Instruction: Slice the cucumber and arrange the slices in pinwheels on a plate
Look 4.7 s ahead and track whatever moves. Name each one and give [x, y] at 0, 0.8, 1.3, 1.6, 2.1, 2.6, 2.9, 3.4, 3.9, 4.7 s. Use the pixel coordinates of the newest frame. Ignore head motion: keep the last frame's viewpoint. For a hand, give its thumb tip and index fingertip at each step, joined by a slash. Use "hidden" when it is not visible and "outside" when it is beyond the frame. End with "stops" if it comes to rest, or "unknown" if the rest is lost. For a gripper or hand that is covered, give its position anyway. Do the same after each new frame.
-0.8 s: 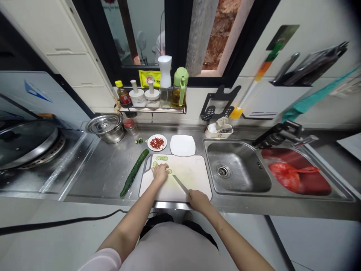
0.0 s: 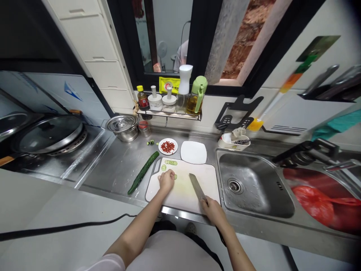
kitchen knife: [199, 190] [198, 191] [198, 191] [197, 191] [197, 190] [197, 191] [196, 190] [190, 191] [189, 192] [187, 189]
cucumber slice: [175, 177] [163, 170] hidden hidden hidden [163, 171] [163, 171] hidden hidden hidden
cucumber slice: [175, 163] [175, 163] [175, 163] [176, 163] [177, 166] [179, 182] [179, 178] stops
left hand: [171, 176]/[174, 175] [160, 170]/[162, 169] [172, 165]/[172, 162] [174, 163]/[175, 162] [174, 165]/[176, 165] [175, 181]/[178, 179] [175, 176]/[178, 174] stops
right hand: [203, 199]/[202, 202] [202, 199]/[202, 203] [203, 200]/[203, 203] [202, 200]/[201, 203] [203, 200]/[202, 199] [203, 200]/[202, 198] [203, 200]/[201, 198] [197, 202]/[195, 197] [198, 205]/[195, 200] [196, 202]/[192, 197]

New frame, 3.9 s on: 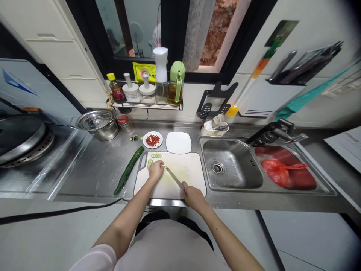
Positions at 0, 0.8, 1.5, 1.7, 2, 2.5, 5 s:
cucumber slice: [166, 169] [165, 168] [166, 168] [166, 168] [166, 168] [166, 168] [150, 164]
left hand: [162, 166]/[164, 164] [161, 166]/[163, 164] [161, 166]/[164, 164] [162, 166]/[163, 164] [161, 166]/[163, 164] [162, 166]/[163, 164] [149, 165]/[150, 162]

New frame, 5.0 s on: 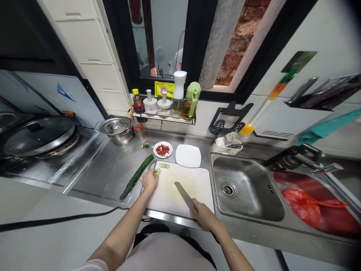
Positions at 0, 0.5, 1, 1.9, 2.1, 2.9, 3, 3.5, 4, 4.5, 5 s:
cucumber slice: [168, 166] [170, 169] [172, 171] [174, 181] stops
left hand: [156, 174]/[157, 172] [168, 167]/[169, 165] [169, 170]/[171, 170] [171, 177]/[172, 176] stops

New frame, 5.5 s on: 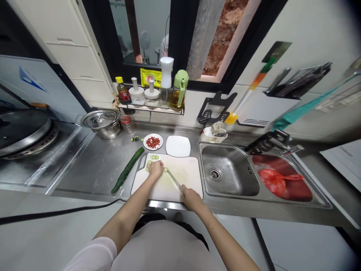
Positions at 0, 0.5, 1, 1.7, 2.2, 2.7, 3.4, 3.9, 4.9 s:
cucumber slice: [166, 169] [166, 169] [166, 169] [154, 173] [148, 168] hidden hidden hidden [147, 171]
cucumber slice: [157, 157] [157, 157] [157, 157] [157, 157] [157, 157] [157, 157] [158, 156] [164, 162] [167, 171]
left hand: [163, 167]/[163, 166] [164, 168]/[164, 166] [166, 169]/[166, 168] [154, 172]/[154, 172] [145, 170]/[147, 167] [150, 164]/[151, 162] [156, 157]/[157, 155] [162, 161]/[163, 160] [163, 169]/[164, 166]

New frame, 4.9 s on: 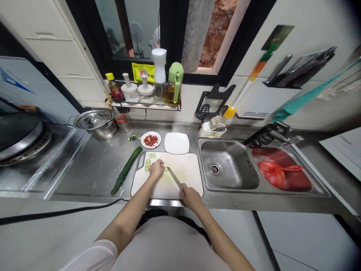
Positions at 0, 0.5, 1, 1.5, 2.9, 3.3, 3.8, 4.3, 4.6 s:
kitchen knife: [177, 181] [177, 181] [176, 181] [175, 179] [177, 181] [176, 180] [178, 182] [182, 186] [185, 175]
right hand: [184, 190]/[182, 189] [184, 191]/[182, 189] [184, 190]/[181, 188] [184, 189]/[180, 187] [186, 193]/[183, 190] [184, 190]/[181, 188] [186, 193]/[183, 191] [190, 194]/[188, 194] [190, 185]/[190, 184]

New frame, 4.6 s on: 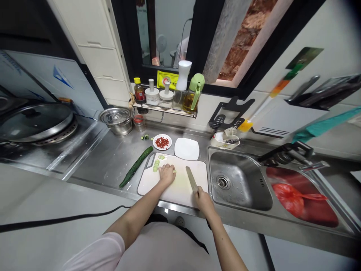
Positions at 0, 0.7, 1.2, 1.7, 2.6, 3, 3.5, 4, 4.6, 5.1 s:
cucumber slice: [174, 172] [175, 172] [175, 173] [169, 176] [153, 170] hidden hidden hidden hidden hidden
cucumber slice: [162, 157] [162, 157] [162, 157] [162, 157] [162, 157] [162, 157] [162, 157] [165, 159] [165, 161] [170, 166]
left hand: [174, 172]/[174, 170] [173, 172]/[174, 170] [173, 172]/[174, 171] [167, 176]/[168, 174] [153, 170]/[153, 169] [158, 163]/[158, 159] [161, 158]/[162, 156] [162, 158]/[164, 158] [165, 161]/[165, 161] [168, 165]/[169, 164]

